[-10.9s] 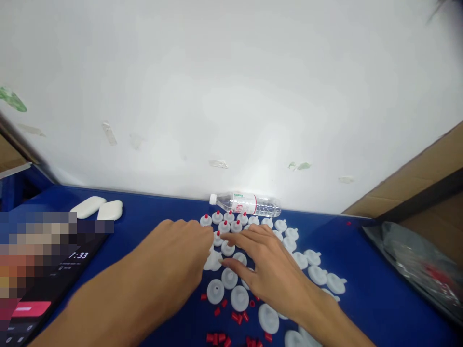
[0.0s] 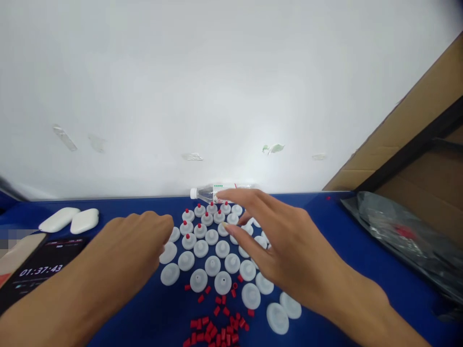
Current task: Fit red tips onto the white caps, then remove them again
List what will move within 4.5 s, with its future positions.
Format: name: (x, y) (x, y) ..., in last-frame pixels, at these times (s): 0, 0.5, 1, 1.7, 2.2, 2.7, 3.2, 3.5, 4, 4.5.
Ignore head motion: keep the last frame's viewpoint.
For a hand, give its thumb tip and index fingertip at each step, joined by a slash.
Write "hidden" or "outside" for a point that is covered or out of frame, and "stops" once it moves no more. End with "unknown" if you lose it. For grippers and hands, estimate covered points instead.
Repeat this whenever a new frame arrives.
white plastic cap: (189, 241) (189, 241) (215, 225) (263, 196) (243, 225) (187, 240) stops
white plastic cap: (200, 230) (200, 230) (200, 230) (200, 230) (200, 230) (200, 230) (200, 230) (202, 230) (246, 225) (259, 207)
right hand: (232, 226)/(217, 197) (233, 232)/(209, 212) (222, 241)/(213, 214) (253, 207)/(252, 182) (231, 239)/(216, 195) (230, 238)/(223, 188) (229, 243)/(219, 196) (237, 226)/(229, 215) (229, 236)/(231, 223) (249, 219)/(239, 200)

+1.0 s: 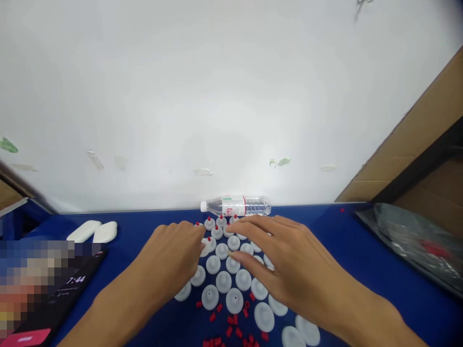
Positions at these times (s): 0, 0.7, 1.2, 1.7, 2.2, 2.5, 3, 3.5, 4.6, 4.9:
white plastic cap: (229, 239) (274, 212) (255, 240) (201, 254) (205, 254) stops
white plastic cap: (210, 244) (210, 244) (210, 244) (210, 244) (210, 244) (214, 244) (257, 242) (266, 223) (213, 238) (211, 245)
left hand: (201, 241)/(199, 252) (239, 322)/(235, 329) (244, 243)/(237, 256) (192, 242)/(191, 254) (199, 246)/(199, 243) (212, 237)/(209, 235) (243, 232)/(244, 248) (242, 313)/(243, 310) (199, 234)/(204, 243) (206, 236)/(208, 246)
right hand: (235, 256)/(226, 229) (264, 223)/(262, 198) (244, 255)/(229, 211) (243, 254)/(235, 205) (242, 259)/(231, 212) (249, 242)/(241, 230) (242, 252)/(244, 238) (261, 234)/(250, 216) (256, 234)/(237, 212) (256, 233)/(237, 215)

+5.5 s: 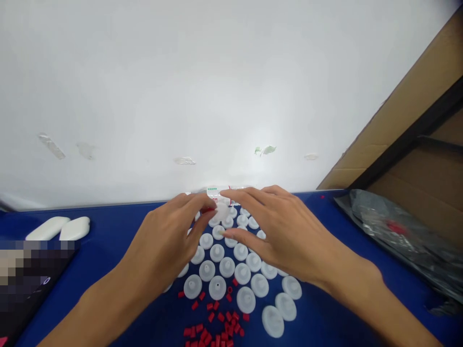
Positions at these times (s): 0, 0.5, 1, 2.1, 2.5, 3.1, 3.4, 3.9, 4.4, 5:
white plastic cap: (221, 212) (235, 231) (245, 221) (199, 224) stops
white plastic cap: (213, 220) (213, 220) (213, 220) (213, 220) (213, 220) (220, 220) (218, 212) (210, 222) stops
left hand: (209, 213)/(209, 212) (212, 226)/(216, 245) (224, 290)/(224, 281) (191, 232)/(194, 225) (179, 217)/(192, 217) (216, 216)/(212, 222) (215, 210)/(194, 242) (210, 309)/(213, 308) (210, 317)/(217, 317) (195, 229)/(185, 243)
right hand: (224, 232)/(221, 196) (228, 235)/(228, 227) (236, 235)/(227, 212) (224, 220)/(211, 210) (210, 237)/(205, 219) (216, 229)/(225, 222) (227, 219)/(222, 224) (212, 238)/(205, 215) (213, 235)/(208, 218) (214, 228)/(214, 210)

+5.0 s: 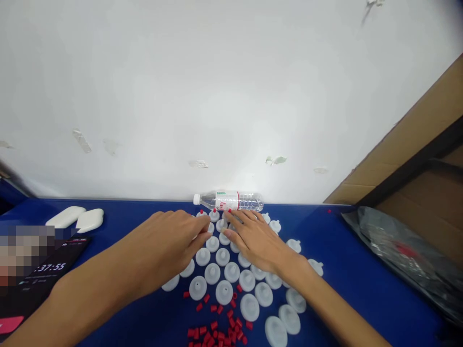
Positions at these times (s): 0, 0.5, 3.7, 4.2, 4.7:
white plastic cap: (229, 215) (230, 234) (227, 219) stops
small red tip: (230, 210) (220, 223) hidden hidden hidden
left hand: (207, 231)/(196, 243) (222, 224)/(217, 227) (166, 220)/(161, 232) (176, 219)/(168, 231) unknown
right hand: (224, 231)/(223, 214) (222, 242)/(226, 238) unknown

